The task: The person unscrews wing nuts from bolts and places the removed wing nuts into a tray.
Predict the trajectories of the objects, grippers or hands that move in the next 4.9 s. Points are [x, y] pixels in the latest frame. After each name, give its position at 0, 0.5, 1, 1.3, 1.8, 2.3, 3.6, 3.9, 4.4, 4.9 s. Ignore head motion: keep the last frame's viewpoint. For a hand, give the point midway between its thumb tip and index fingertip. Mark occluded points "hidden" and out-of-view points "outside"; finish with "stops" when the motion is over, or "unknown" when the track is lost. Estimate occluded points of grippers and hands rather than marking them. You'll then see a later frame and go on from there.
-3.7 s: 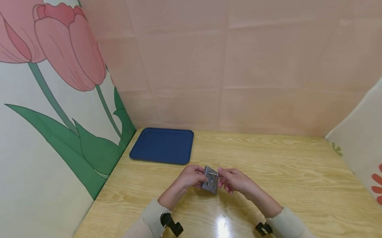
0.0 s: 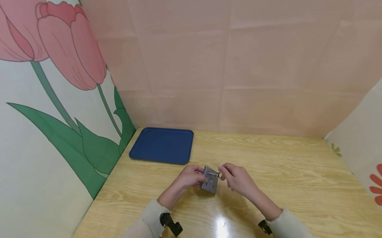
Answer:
right hand: [225, 170] [226, 172] [223, 177] [223, 178] [225, 172] [225, 174] [223, 176] [225, 172] [224, 175] [223, 178]

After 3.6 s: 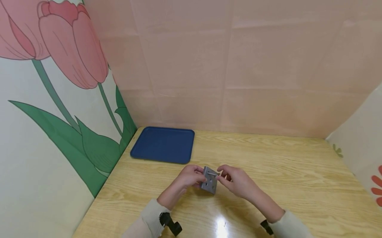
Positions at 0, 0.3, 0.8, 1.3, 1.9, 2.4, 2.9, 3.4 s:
gray metal plate with holes and a bolt: [209, 180] [210, 180] [210, 180] [209, 181] [206, 180] [207, 185] [210, 191] [211, 192]
silver wing nut: [220, 175] [220, 175] [220, 176] [219, 176] hidden hidden hidden [239, 183]
left hand: [214, 178] [214, 177] [214, 178] [213, 178] [209, 177] [208, 182] [211, 188] [212, 189]
right hand: [224, 176] [226, 171] [225, 174] [223, 178] [240, 198] unknown

